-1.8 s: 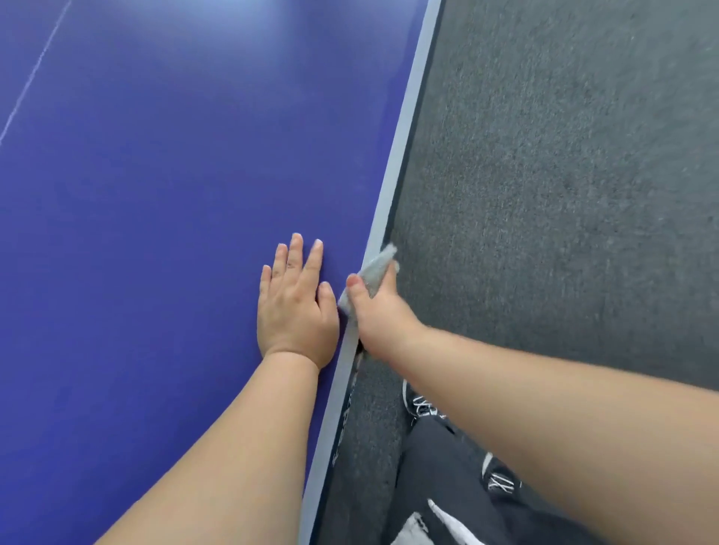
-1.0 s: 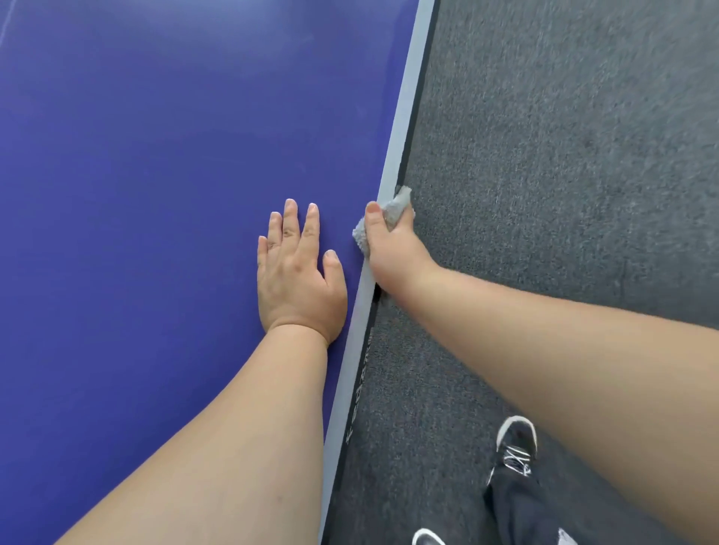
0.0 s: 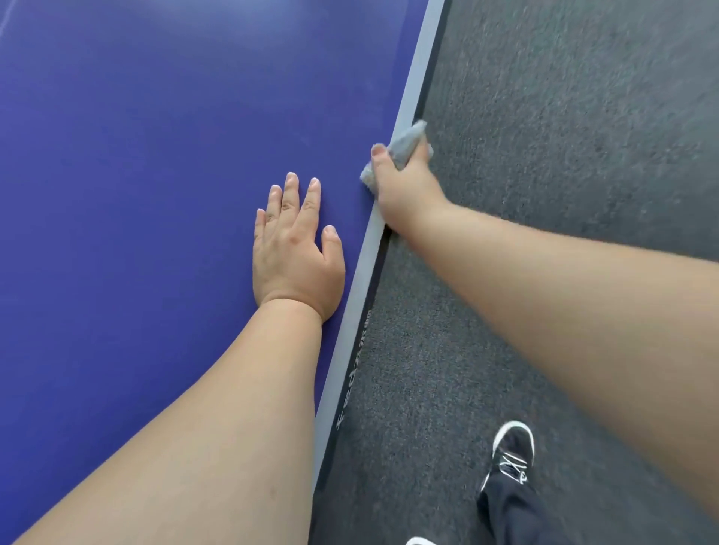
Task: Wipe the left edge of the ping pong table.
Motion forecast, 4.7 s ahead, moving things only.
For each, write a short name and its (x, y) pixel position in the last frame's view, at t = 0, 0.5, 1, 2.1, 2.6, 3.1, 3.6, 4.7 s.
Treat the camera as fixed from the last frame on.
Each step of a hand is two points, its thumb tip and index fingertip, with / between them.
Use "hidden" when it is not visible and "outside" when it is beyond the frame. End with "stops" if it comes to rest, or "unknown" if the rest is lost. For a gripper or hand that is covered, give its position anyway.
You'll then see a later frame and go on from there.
gray cleaning cloth: (397, 152) (375, 242) (331, 384) (299, 523) outside outside outside hidden
left hand: (323, 226)/(307, 181) (322, 225)/(309, 180) (248, 476)/(244, 414) (254, 485)/(249, 429) outside/(243, 501) outside/(241, 496) outside unknown
right hand: (377, 148)/(422, 128) (350, 250)/(396, 212) (307, 390)/(363, 332) (271, 537)/(326, 474) outside outside outside unknown

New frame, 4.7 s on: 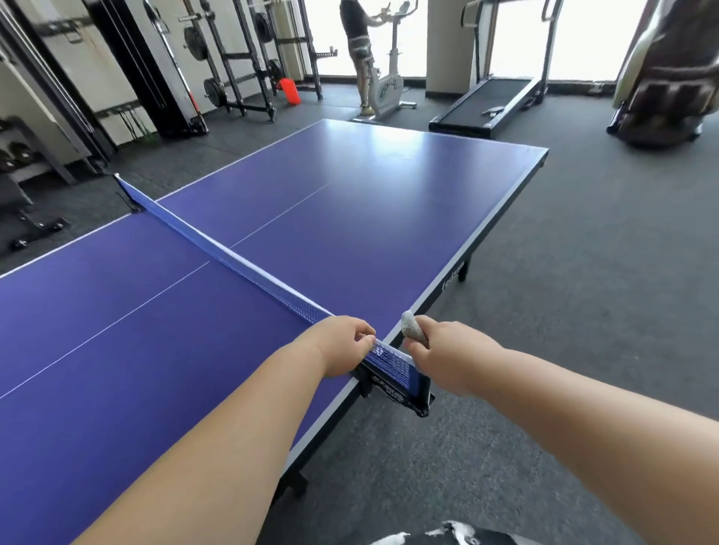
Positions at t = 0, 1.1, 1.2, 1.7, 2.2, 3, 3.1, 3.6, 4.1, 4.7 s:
gray cleaning cloth: (412, 329) (337, 441) (336, 459) (314, 500) (339, 449) (335, 415) (341, 404) (345, 401) stops
left hand: (372, 336)/(375, 335) (267, 437)/(282, 424) (259, 454)/(274, 439) (255, 473)/(273, 457) (306, 402)/(308, 375) (308, 401)/(309, 372) stops
right hand: (407, 337)/(417, 341) (320, 451)/(343, 440) (319, 470)/(344, 453) (297, 508)/(326, 492) (332, 440)/(347, 436) (329, 407)/(355, 403) (334, 398)/(362, 394) (335, 392)/(357, 395) (340, 386)/(352, 395) (334, 394)/(361, 389)

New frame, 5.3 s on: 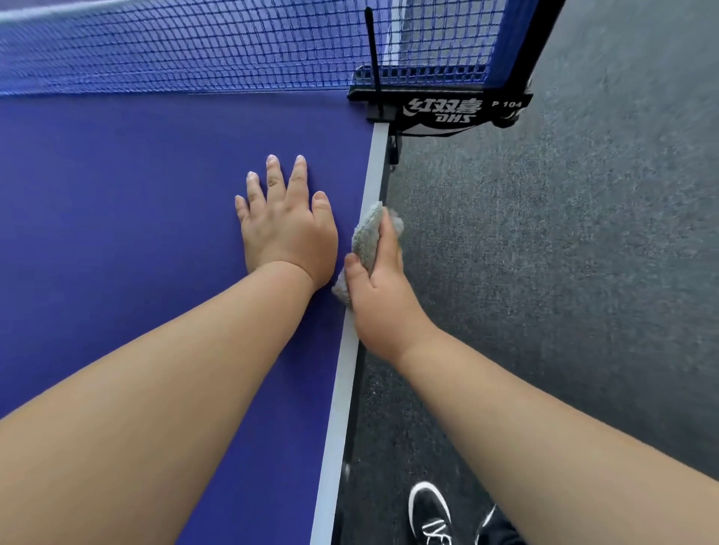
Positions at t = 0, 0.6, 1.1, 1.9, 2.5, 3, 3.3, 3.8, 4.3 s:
gray cleaning cloth: (366, 245) (356, 279) (361, 319) (358, 273) (345, 326) (346, 351) (329, 492) (320, 506) outside
left hand: (314, 196)/(293, 161) (305, 319)/(304, 264) (297, 321)/(300, 265) (275, 488)/(280, 413) (276, 480)/(279, 408) (270, 479)/(267, 404) (268, 474)/(267, 401) stops
right hand: (349, 255)/(383, 207) (337, 291)/(374, 232) (337, 324)/(376, 270) (338, 281)/(383, 240) (325, 337)/(363, 277) (323, 365)/(372, 311) (299, 511)/(354, 434) (291, 532)/(336, 451) outside/(347, 500)

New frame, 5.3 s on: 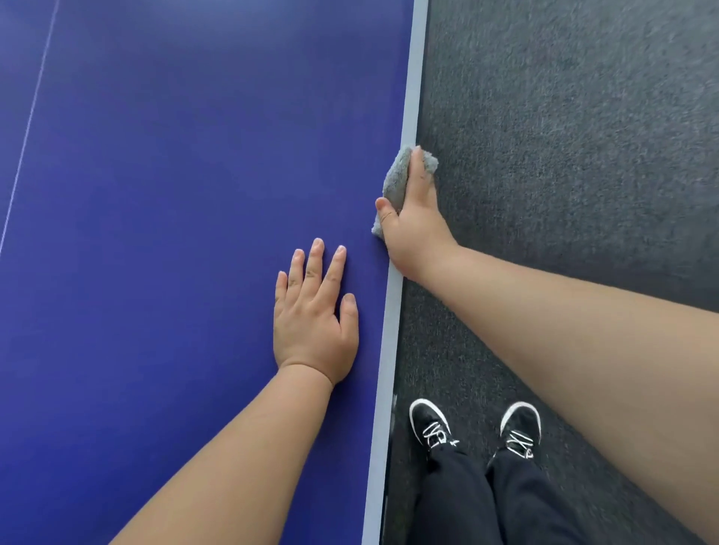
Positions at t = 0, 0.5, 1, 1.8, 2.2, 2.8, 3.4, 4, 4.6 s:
gray cleaning cloth: (399, 185) (393, 205) (397, 231) (382, 418) (384, 345) (380, 402) (381, 430) outside outside
left hand: (344, 295)/(337, 250) (343, 293)/(335, 247) (338, 294)/(336, 247) (343, 474)/(340, 416) (342, 467)/(339, 411) (336, 471)/(338, 414) (329, 468)/(327, 417) outside/(316, 536) outside/(307, 538)
right hand: (380, 200)/(415, 150) (373, 214)/(402, 162) (383, 240)/(419, 198) (365, 432)/(402, 378) (368, 360)/(404, 315) (361, 414)/(400, 363) (358, 446)/(397, 393) outside/(387, 502) outside

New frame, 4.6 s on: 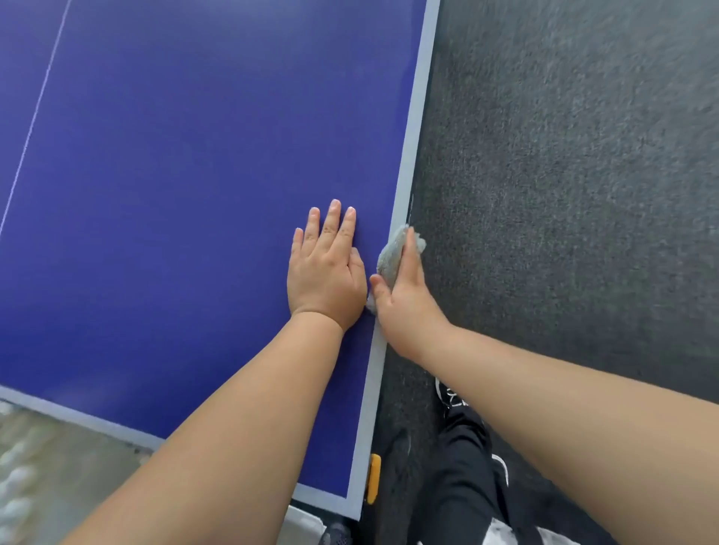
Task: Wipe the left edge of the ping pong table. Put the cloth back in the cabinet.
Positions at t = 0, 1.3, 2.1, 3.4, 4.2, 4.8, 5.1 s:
gray cleaning cloth: (391, 261) (385, 315) (368, 473) hidden hidden hidden hidden
left hand: (348, 251)/(345, 211) (337, 342)/(334, 297) (335, 347)/(336, 304) unknown
right hand: (373, 273)/(408, 224) (364, 324)/(403, 283) (346, 490)/(376, 430) unknown

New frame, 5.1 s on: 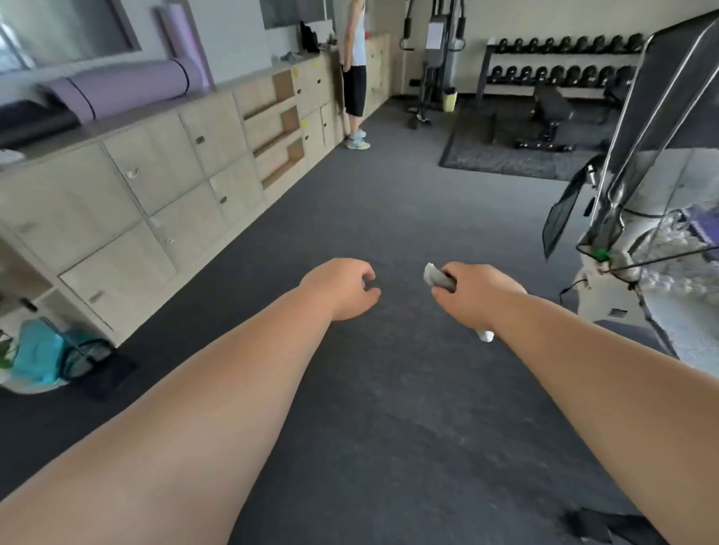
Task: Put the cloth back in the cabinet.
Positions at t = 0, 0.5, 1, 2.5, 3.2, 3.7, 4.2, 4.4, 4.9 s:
gray cleaning cloth: (442, 279) (415, 251) (419, 196) (360, 145) (336, 121) (330, 110) (321, 91) (316, 91) (295, 80)
left hand: (378, 287)/(371, 277) (358, 258)/(354, 252) (379, 201)/(373, 199) (344, 147)/(340, 147) (321, 126)/(318, 127) (314, 114)/(311, 114) (312, 98)/(309, 99) (309, 96)/(305, 97) (289, 87)/(286, 88)
right hand: (439, 285)/(444, 291) (413, 255)/(417, 260) (417, 198)/(419, 202) (359, 144)/(362, 149) (335, 121)/(338, 125) (329, 109)/(331, 113) (321, 92)/(324, 94) (316, 91)/(318, 94) (295, 80)/(297, 83)

